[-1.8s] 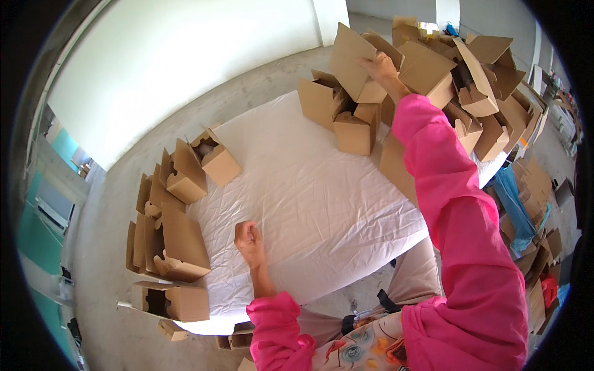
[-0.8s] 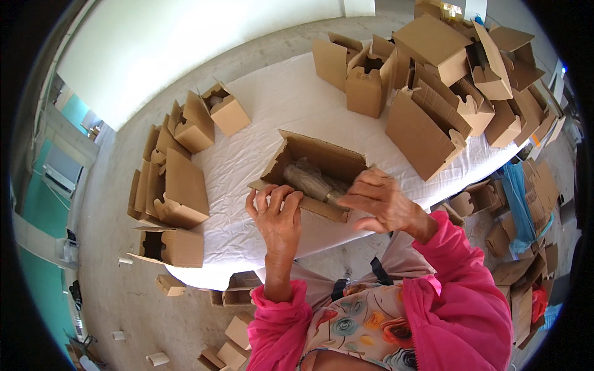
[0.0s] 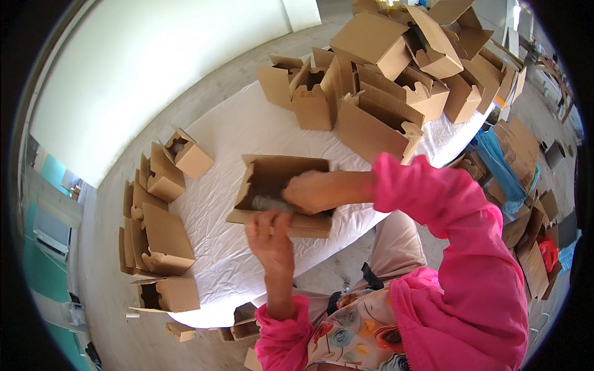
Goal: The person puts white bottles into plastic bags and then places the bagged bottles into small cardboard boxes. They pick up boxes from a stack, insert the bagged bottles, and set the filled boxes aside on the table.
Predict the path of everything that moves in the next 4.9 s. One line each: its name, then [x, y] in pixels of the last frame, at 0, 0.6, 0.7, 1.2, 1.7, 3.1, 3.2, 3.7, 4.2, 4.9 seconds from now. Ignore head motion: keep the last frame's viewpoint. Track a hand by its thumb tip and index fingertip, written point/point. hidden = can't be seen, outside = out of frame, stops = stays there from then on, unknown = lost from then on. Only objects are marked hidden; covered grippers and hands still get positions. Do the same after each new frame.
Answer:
small brown cardboard box: [283, 195] [315, 115] [349, 121] [363, 124] [374, 127] [374, 127] [369, 126] [377, 120] [382, 120] [368, 128]
small brown cardboard box: [379, 128] [428, 117] [451, 120] [375, 127] [261, 209] [272, 217] [272, 217] [268, 219] [259, 215] [260, 217]
white bottle in a clear plastic bag: [272, 203] hidden hidden hidden hidden hidden hidden hidden hidden [355, 106]
left hand: [281, 222]/[286, 213] [308, 131]/[316, 119] [337, 130]/[347, 117] [360, 159]/[356, 138] [222, 249]/[214, 230] [256, 262]/[258, 252] [255, 261]/[258, 251] [255, 261]/[254, 256] [246, 264]/[236, 249] [348, 136]/[339, 112]
right hand: [299, 210]/[294, 199] [454, 144]/[456, 135] [481, 155]/[486, 140] [425, 201]/[431, 178] [308, 232]/[300, 209] [353, 126]/[343, 121] [355, 121]/[345, 116] [385, 118]/[373, 111] [374, 122]/[360, 113] [361, 123]/[347, 105]

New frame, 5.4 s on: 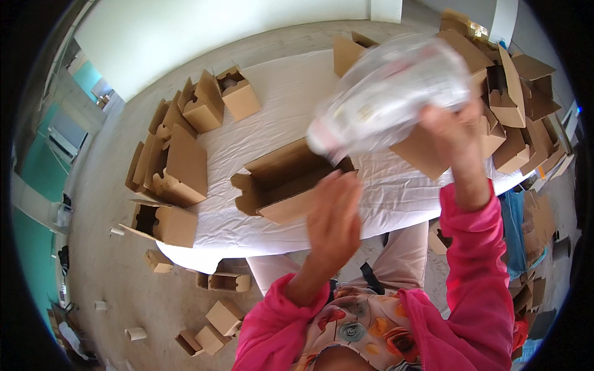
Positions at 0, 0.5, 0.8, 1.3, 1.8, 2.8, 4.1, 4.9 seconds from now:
small brown cardboard box: [425, 150] [425, 150] [425, 150] [425, 150] [425, 150] [425, 150] [338, 153] [332, 154]
small brown cardboard box: [292, 181] [301, 176] [309, 173] [308, 181] [299, 184] [219, 134] stops
small brown cardboard box: [387, 84] [387, 84] [387, 84] [387, 84] [387, 84] [387, 84] [392, 86] [400, 123]
white bottle in a clear plastic bag: [390, 97] [212, 126] stops
left hand: [352, 207]/[358, 184] [286, 212]/[271, 196] [289, 212]/[279, 206] [277, 193]/[249, 174] [244, 192]/[247, 180] [254, 204]/[256, 195] [311, 207]/[307, 197] [325, 207]/[321, 201]
right hand: [420, 110]/[418, 53] [286, 187]/[264, 166] [364, 184]/[364, 166] [338, 168]/[337, 139] [338, 207]/[333, 169] [340, 136]/[351, 102] [387, 97]/[390, 92] [400, 120]/[403, 116]

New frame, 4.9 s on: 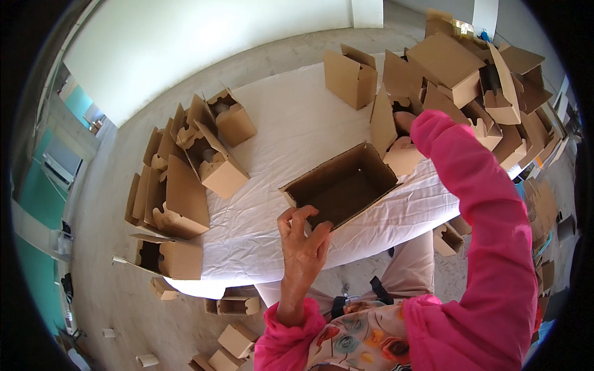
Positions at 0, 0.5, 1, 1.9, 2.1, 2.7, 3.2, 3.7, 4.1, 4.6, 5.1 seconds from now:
small brown cardboard box: [340, 188] [342, 187] [341, 205] [330, 195] [330, 197] [331, 202] [305, 142] [259, 88] [245, 95] [251, 98] [251, 98]
small brown cardboard box: [397, 134] [387, 126] [391, 128] [391, 128] [391, 128] [391, 128] [391, 128] [391, 128] [391, 128] [387, 127] [328, 176]
white bottle in a clear plastic bag: hidden [410, 126] [317, 150] [335, 211] hidden hidden hidden hidden hidden hidden hidden
left hand: [332, 232]/[328, 227] [332, 228]/[329, 224] [324, 230]/[322, 225] [321, 232]/[312, 225] [309, 221]/[297, 210] [295, 213]/[303, 198] [264, 197]/[266, 191] [282, 202]/[285, 197] [283, 203]/[286, 198] [279, 199]/[282, 194] [319, 209]/[321, 186]
right hand: [397, 131]/[399, 126] [391, 124]/[387, 116] [347, 181]/[326, 131] [379, 213]/[380, 184] [372, 193]/[378, 162] [367, 217]/[367, 182] [332, 172]/[346, 140] [258, 96]/[272, 76] [242, 101]/[257, 85] [384, 136]/[393, 106] [379, 176]/[376, 171]

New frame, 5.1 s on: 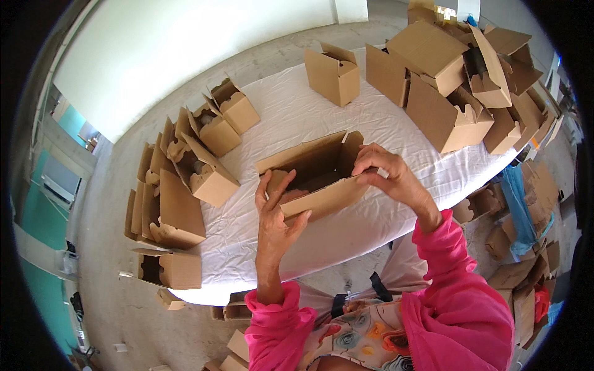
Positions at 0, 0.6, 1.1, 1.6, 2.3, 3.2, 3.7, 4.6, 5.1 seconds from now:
small brown cardboard box: [314, 178] [313, 189] [306, 197] [326, 201] [329, 202] [359, 197] [359, 197] [329, 202] [324, 209]
small brown cardboard box: [332, 74] [331, 75] [392, 117] [395, 118] [412, 118] [404, 127] [388, 119] stops
white bottle in a clear plastic bag: hidden hidden hidden hidden hidden hidden [427, 64] [314, 204] [305, 228]
left hand: [306, 212]/[305, 190] [302, 230]/[294, 207] [307, 241]/[292, 225] [321, 237]/[304, 225] [321, 235]/[305, 224] [395, 119]/[406, 90] [352, 92]/[353, 76] [314, 243]/[296, 224] [306, 242]/[279, 226]
right hand: [362, 174]/[359, 170] [330, 78]/[334, 67] [406, 118]/[408, 108] [375, 101]/[369, 98] [414, 115]/[409, 109] [385, 108]/[376, 96] [442, 63]/[447, 40] [328, 216]/[310, 200] [344, 197]/[329, 164]

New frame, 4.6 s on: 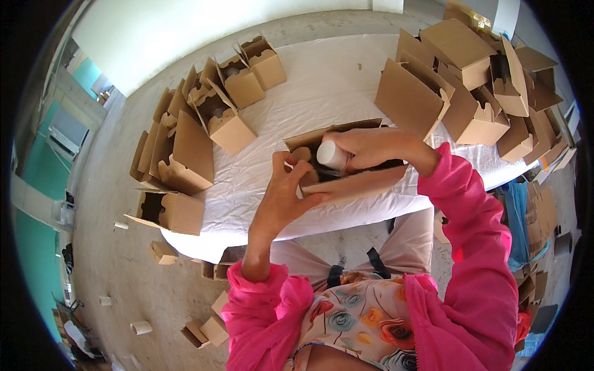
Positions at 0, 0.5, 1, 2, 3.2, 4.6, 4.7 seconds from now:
small brown cardboard box: [345, 162] [340, 167] [346, 163] [348, 169] [292, 42] [294, 52] [294, 52]
small brown cardboard box: [413, 97] [413, 97] [413, 97] [413, 97] [413, 97] [344, 160] [342, 160]
white bottle in a clear plastic bag: [334, 156] [327, 170] [327, 170] hidden hidden hidden hidden
left hand: [326, 197]/[312, 175] [319, 194]/[295, 173] [315, 185]/[304, 163] [319, 183]/[305, 160] [280, 167]/[281, 159] [329, 183]/[317, 154] [329, 185]/[319, 158]
right hand: [344, 172]/[329, 155] [368, 149]/[358, 116] [392, 160]/[390, 151] [378, 164]/[380, 144] [290, 45]/[308, 29] [395, 141]/[396, 122] [406, 125]/[410, 106]

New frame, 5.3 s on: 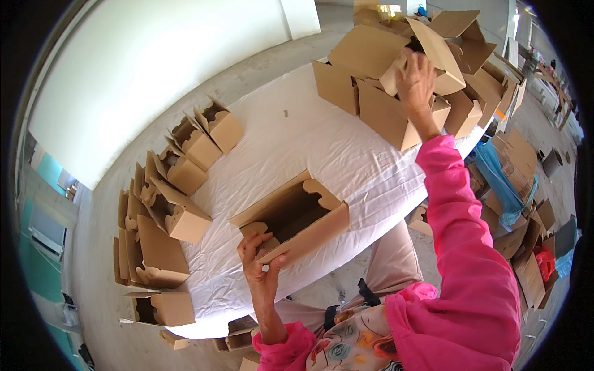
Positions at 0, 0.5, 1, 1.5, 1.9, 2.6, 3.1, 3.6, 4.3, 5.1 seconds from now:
small brown cardboard box: [292, 221] [291, 219] [273, 230] [277, 231] [279, 230] [283, 229] [282, 236] [277, 232] [285, 226] [297, 230]
small brown cardboard box: [434, 58] [446, 42] [365, 124] [367, 144] [353, 162] stops
white bottle in a clear plastic bag: hidden [441, 41] hidden hidden hidden [365, 94] [257, 237] [269, 260] hidden hidden
left hand: [289, 254]/[279, 244] [287, 253]/[278, 244] [271, 268]/[264, 259] [277, 272]/[270, 264] [278, 272]/[272, 264] [280, 272]/[267, 260] [282, 275]/[275, 266] [277, 275]/[269, 271] [265, 268]/[238, 256] [277, 271]/[260, 251]
right hand: [398, 68]/[407, 48] [476, 52]/[477, 46] [401, 102]/[402, 93] [366, 123]/[362, 119] [349, 138]/[345, 135] [377, 93]/[371, 64] [276, 240]/[249, 227] [260, 258]/[247, 247] [310, 217]/[301, 182] [329, 253]/[306, 218]

